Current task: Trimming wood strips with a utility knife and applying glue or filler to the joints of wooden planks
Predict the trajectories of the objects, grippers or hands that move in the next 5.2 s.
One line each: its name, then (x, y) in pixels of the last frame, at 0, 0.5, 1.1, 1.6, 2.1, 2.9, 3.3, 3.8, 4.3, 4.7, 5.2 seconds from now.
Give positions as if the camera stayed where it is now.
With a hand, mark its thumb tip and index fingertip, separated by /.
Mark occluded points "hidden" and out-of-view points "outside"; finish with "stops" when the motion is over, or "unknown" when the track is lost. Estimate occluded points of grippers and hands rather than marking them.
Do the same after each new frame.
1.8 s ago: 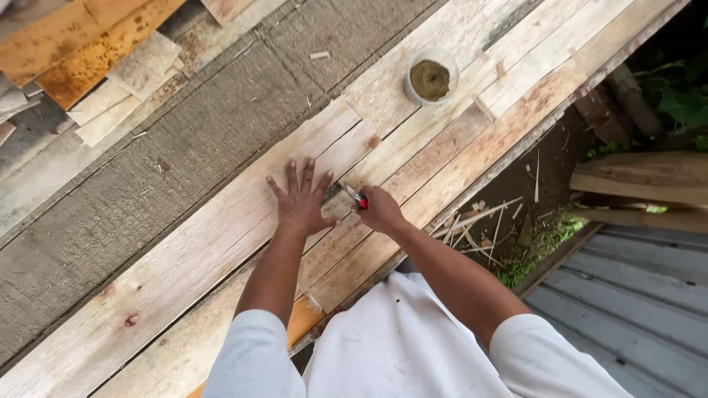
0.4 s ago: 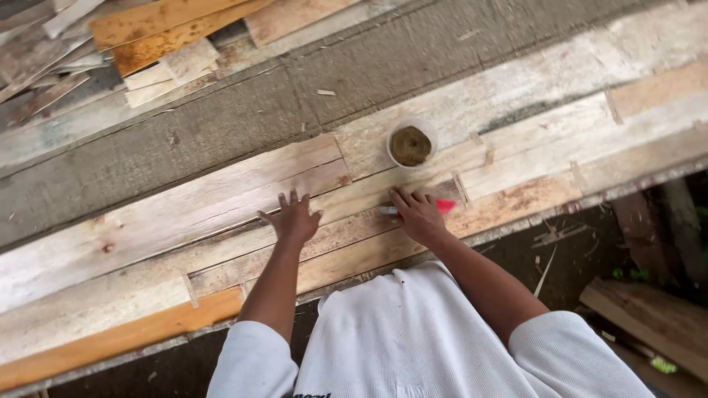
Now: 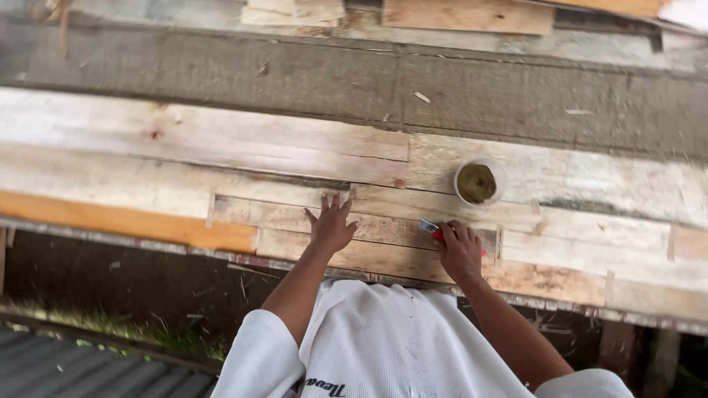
red utility knife: (445, 235) (409, 229) (228, 206) (151, 160) (102, 149) (57, 105) (44, 37) (58, 54) (55, 71) (53, 64) (67, 133)
long strip of brown paper tape: hidden hidden hidden (76, 13) (76, 13) (76, 13) outside outside outside (69, 12) (77, 72)
left hand: (358, 223)/(350, 201) (283, 247)/(277, 228) (164, 270)/(162, 257) (76, 227)/(75, 217) (25, 158)/(24, 154) outside (29, 42)/(43, 43) (22, 48)/(40, 50) (14, 4)/outside (40, 45)/(34, 52) (45, 140)/(40, 139)
right hand: (435, 241)/(442, 224) (404, 234)/(410, 219) (222, 211)/(232, 203) (145, 173)/(146, 152) (96, 162)/(94, 135) (48, 111)/(59, 98) (32, 43)/(49, 43) (43, 58)/(63, 62) (39, 58)/(56, 60) (41, 39)/(56, 51) (55, 114)/(71, 117)

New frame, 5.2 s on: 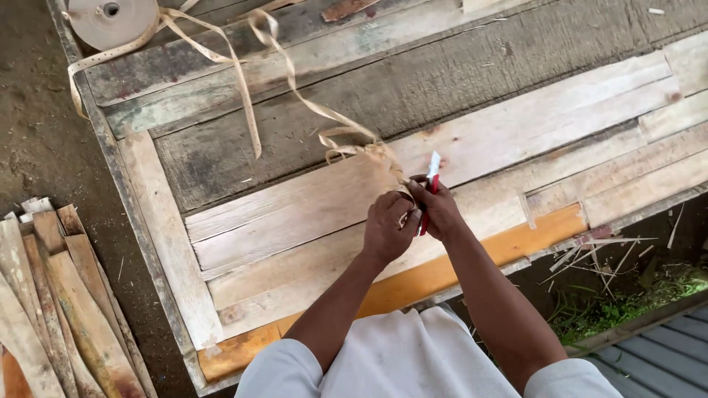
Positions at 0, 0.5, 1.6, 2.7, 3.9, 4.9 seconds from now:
red utility knife: (429, 193) (546, 229) outside outside outside outside
long strip of brown paper tape: (352, 138) (434, 176) (568, 154) (613, 126) (585, 145) (652, 138)
left hand: (418, 211)/(412, 214) (534, 251)/(530, 251) (599, 161)/(600, 160) outside (605, 153)/(597, 145) outside
right hand: (406, 182)/(409, 179) (530, 222)/(531, 209) outside outside outside outside

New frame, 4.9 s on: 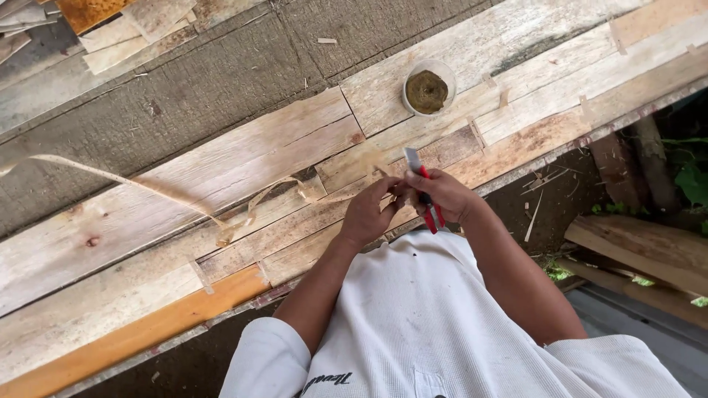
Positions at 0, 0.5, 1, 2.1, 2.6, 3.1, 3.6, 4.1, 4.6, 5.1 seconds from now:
red utility knife: (424, 190) (446, 161) (431, 182) (480, 123) (441, 91) (442, 89) (467, 106) (496, 156) (425, 188) (365, 211)
long strip of brown paper tape: (238, 223) (252, 214) (254, 212) (263, 212) (260, 208) (258, 201) (252, 206) (262, 211) (231, 231) (197, 268)
left hand: (402, 203)/(404, 182) (388, 169)/(390, 173) (413, 159)/(408, 162) (418, 86)/(416, 83) (437, 134)/(437, 98) (431, 139)/(432, 101) (417, 137)/(426, 104) (424, 127)/(443, 94) (350, 219)/(344, 195) (285, 240)/(279, 232)
right hand: (404, 174)/(406, 192) (431, 146)/(433, 131) (408, 177)/(410, 176) (462, 123)/(465, 133) (439, 103)/(439, 106) (442, 100)/(443, 96) (464, 115)/(464, 112) (479, 153)/(476, 152) (404, 177)/(407, 182) (344, 201)/(348, 204)

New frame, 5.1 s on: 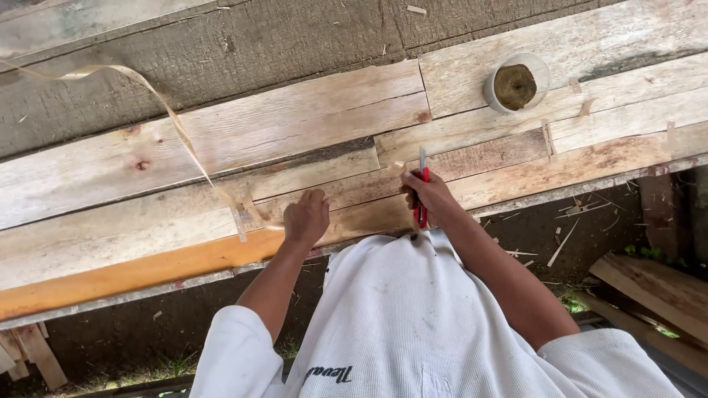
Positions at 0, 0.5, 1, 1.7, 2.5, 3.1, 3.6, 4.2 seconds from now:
red utility knife: (421, 190) (405, 186) (401, 182) (401, 183) (399, 182) (395, 171) stops
long strip of brown paper tape: (246, 210) (245, 203) (244, 199) (246, 199) (246, 198) (245, 198) (241, 189) (239, 190)
left hand: (329, 204)/(323, 195) (370, 169)/(364, 134) (370, 170)/(363, 135) (369, 168)/(364, 134) (368, 166)/(363, 135) (367, 169)/(365, 135) (365, 170)/(373, 148) (366, 167)/(376, 141)
right hand: (403, 175)/(405, 180) (391, 167)/(392, 174) (390, 163)/(390, 168) (390, 164)/(392, 170) (388, 166)/(391, 172) (384, 154)/(383, 165) (385, 146)/(382, 159) (380, 154)/(378, 166)

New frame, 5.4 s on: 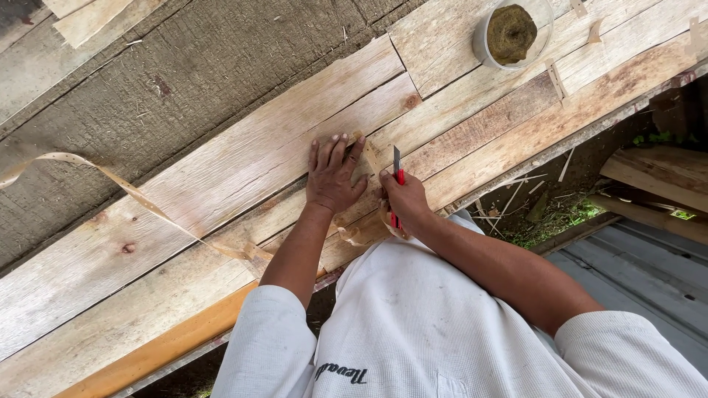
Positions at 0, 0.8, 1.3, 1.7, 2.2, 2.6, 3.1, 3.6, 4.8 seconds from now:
red utility knife: (398, 184) (403, 186) (399, 179) (398, 178) (412, 175) (388, 146) (393, 136) (390, 131) (381, 126)
left hand: (366, 175)/(364, 139) (371, 165)/(362, 135) (382, 169)/(359, 134) (383, 173)/(361, 133) (384, 175)/(360, 133) (383, 171)/(359, 131) (380, 178)/(359, 131) (382, 177)/(355, 128) (381, 182)/(350, 128)
right hand: (380, 173)/(378, 185) (381, 183)/(388, 194) (385, 184)/(390, 191) (383, 187)/(390, 189) (401, 186)/(405, 186) (376, 164)/(390, 152) (370, 156)/(389, 144) (376, 148)/(391, 139) (368, 156)/(387, 129)

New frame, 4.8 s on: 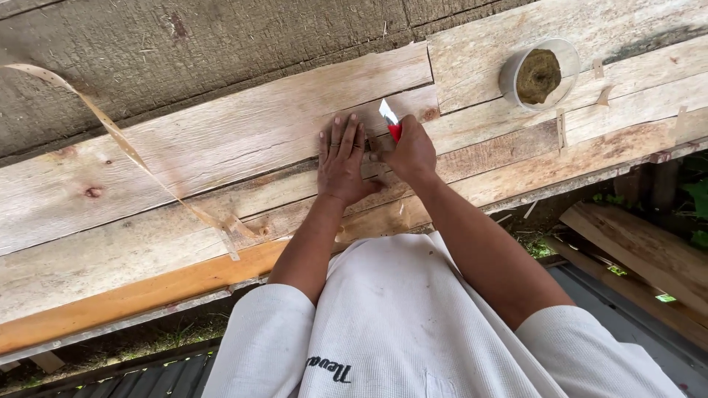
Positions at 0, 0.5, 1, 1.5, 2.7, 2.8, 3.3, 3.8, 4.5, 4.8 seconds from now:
red utility knife: (395, 129) (401, 153) (398, 169) (407, 161) (464, 194) (462, 196) (450, 199) (487, 199) (571, 121) (572, 87)
long strip of brown paper tape: (227, 224) (228, 224) (227, 224) (228, 228) (248, 252) (246, 252) (249, 258) (265, 254) (307, 220) (325, 185)
left hand: (380, 184)/(364, 123) (380, 186)/(363, 122) (380, 190)/(363, 123) (383, 188)/(363, 124) (448, 190)/(439, 176) (446, 196)/(441, 187) (439, 198)/(440, 199) (460, 157)/(460, 156) (525, 94)/(517, 80) (545, 83)/(525, 59)
right hand: (375, 156)/(400, 134) (383, 178)/(403, 148) (388, 182)/(404, 156) (392, 175)/(408, 149) (449, 191)/(455, 171) (449, 196)/(452, 174) (432, 203)/(436, 192) (469, 189)/(471, 182) (553, 123)/(548, 125) (565, 94)/(561, 96)

